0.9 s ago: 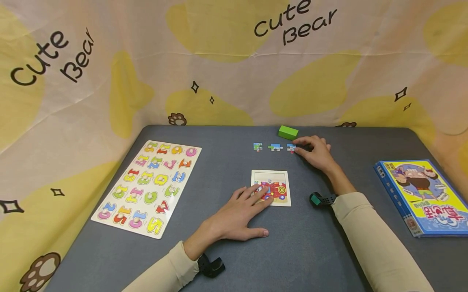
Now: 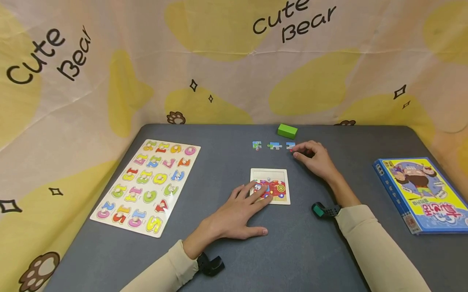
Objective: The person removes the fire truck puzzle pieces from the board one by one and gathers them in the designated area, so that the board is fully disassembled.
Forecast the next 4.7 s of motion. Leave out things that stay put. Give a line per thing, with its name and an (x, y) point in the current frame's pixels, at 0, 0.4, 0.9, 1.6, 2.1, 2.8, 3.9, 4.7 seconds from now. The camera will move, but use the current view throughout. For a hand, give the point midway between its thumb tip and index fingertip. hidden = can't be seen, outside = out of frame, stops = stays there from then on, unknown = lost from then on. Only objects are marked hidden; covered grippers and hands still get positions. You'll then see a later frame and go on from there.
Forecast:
left hand: (268, 215) (268, 215) (265, 210) (251, 186) stops
right hand: (291, 152) (289, 156) (289, 157) (285, 161) (266, 179) (259, 184) stops

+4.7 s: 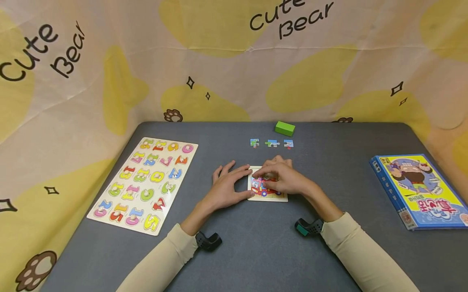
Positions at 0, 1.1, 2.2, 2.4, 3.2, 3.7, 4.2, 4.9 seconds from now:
pink and red puzzle piece: (257, 182) (258, 180) (261, 158) (258, 157) stops
right hand: (255, 181) (255, 183) (258, 158) (255, 157) (255, 156) (254, 155) (254, 154) (262, 171)

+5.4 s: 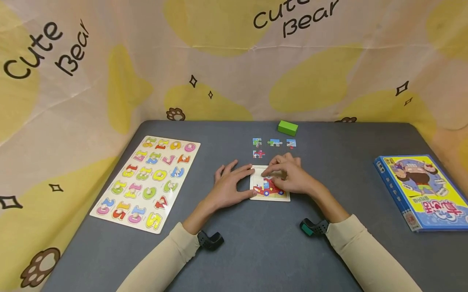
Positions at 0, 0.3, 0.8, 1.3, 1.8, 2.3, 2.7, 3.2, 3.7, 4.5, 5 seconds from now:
red and blue truck cab puzzle piece: (268, 183) (268, 183) (268, 183) (268, 183) (269, 184) (269, 182) (269, 182) (270, 182) (271, 182) (270, 179) (276, 169)
right hand: (266, 179) (267, 181) (268, 181) (268, 181) (268, 181) (268, 181) (265, 184) (265, 183) (266, 183) (265, 180) (271, 169)

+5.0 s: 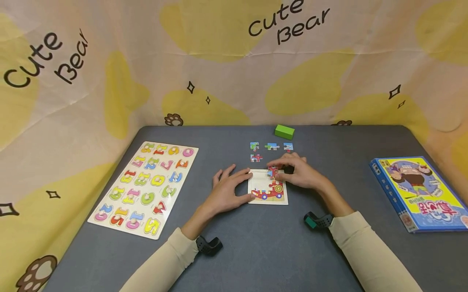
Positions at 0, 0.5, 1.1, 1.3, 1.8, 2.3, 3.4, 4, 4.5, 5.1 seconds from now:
red and blue truck cab puzzle piece: (273, 172) (273, 163) (273, 160) stops
right hand: (268, 172) (270, 163) (269, 160) (269, 159) (273, 160) (273, 159) (276, 168) (274, 182) (273, 186) (274, 187)

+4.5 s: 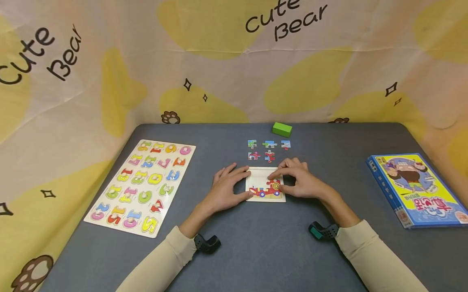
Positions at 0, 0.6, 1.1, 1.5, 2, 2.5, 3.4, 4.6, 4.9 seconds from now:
red puzzle piece with yellow hose reel: (276, 185) (276, 185) (275, 185) (274, 184) (275, 183) (283, 170) (287, 160) stops
right hand: (271, 184) (271, 185) (271, 185) (270, 185) (271, 184) (280, 171) (285, 159) (283, 158) (281, 168)

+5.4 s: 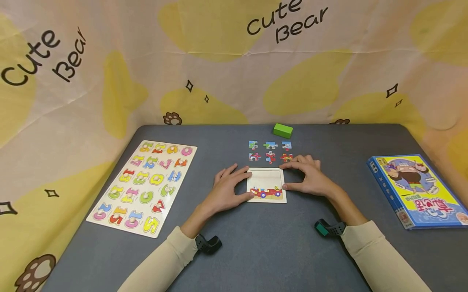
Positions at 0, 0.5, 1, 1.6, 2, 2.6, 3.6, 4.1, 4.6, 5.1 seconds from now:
square wooden puzzle board: (266, 185) (267, 188) (267, 192) stops
red truck front corner puzzle piece: (255, 194) (255, 194) (255, 194) (255, 194) (255, 194) (255, 194) (255, 194) (257, 203) stops
right hand: (279, 177) (280, 181) (280, 185) (280, 187) (280, 187) (262, 195) (257, 201) stops

